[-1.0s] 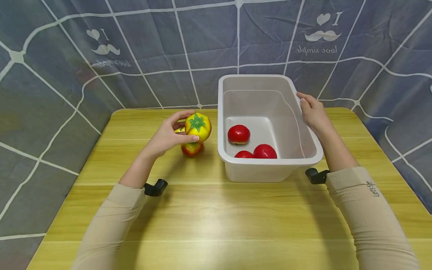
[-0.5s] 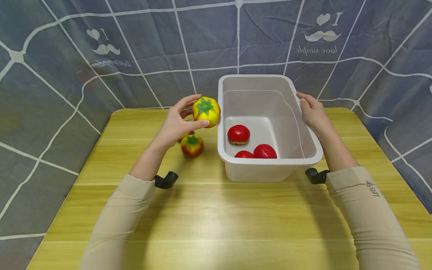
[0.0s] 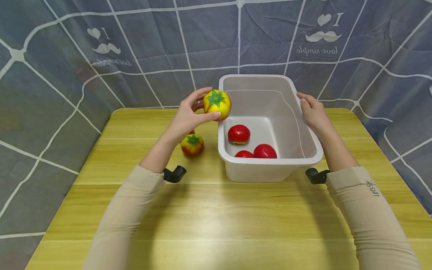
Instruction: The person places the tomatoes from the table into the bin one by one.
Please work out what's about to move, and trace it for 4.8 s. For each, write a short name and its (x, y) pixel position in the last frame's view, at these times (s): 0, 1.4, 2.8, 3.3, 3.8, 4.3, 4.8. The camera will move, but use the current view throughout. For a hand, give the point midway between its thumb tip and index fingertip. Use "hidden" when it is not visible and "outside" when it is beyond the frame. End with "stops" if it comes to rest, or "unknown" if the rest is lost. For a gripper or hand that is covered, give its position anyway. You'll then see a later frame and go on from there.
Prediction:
red and yellow tomato: (217, 106) (234, 93) (253, 117) stops
left hand: (213, 100) (233, 88) (190, 99) (178, 117) (178, 125) stops

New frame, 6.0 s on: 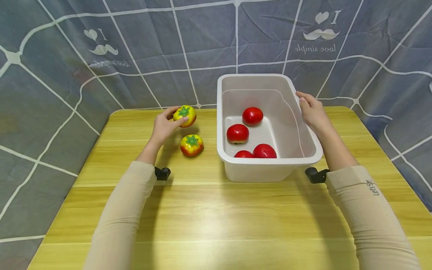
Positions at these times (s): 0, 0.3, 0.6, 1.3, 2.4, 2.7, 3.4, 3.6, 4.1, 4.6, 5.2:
red and yellow tomato: (185, 116) (190, 109) (194, 103) (199, 94) (224, 81) (233, 81) (253, 76) (255, 73) (258, 70) (267, 80) (276, 95)
left hand: (181, 112) (186, 104) (190, 98) (196, 89) (223, 75) (234, 75) (253, 70) (255, 67) (260, 65) (269, 73) (278, 90)

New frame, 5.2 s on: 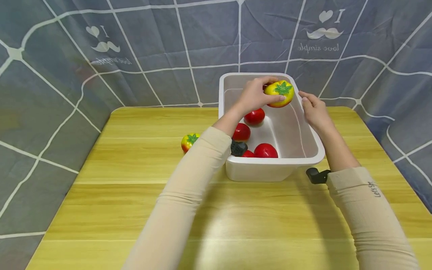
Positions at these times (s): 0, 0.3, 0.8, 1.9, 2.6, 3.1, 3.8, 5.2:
red and yellow tomato: (279, 94) (279, 99) (261, 134) stops
left hand: (281, 89) (280, 93) (279, 94) (266, 69) (226, 77) (196, 98) (184, 128) (191, 141)

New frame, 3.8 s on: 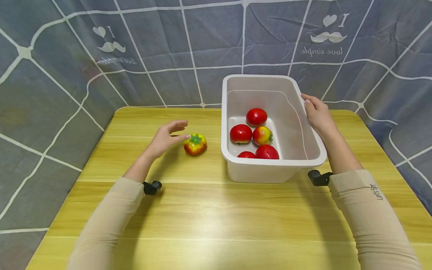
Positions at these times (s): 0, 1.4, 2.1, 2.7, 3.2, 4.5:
red and yellow tomato: (195, 145) (196, 143) (197, 138) (196, 126) (198, 113) (239, 108)
left hand: (186, 129) (193, 141) (194, 136) (193, 123) (194, 110) (236, 104)

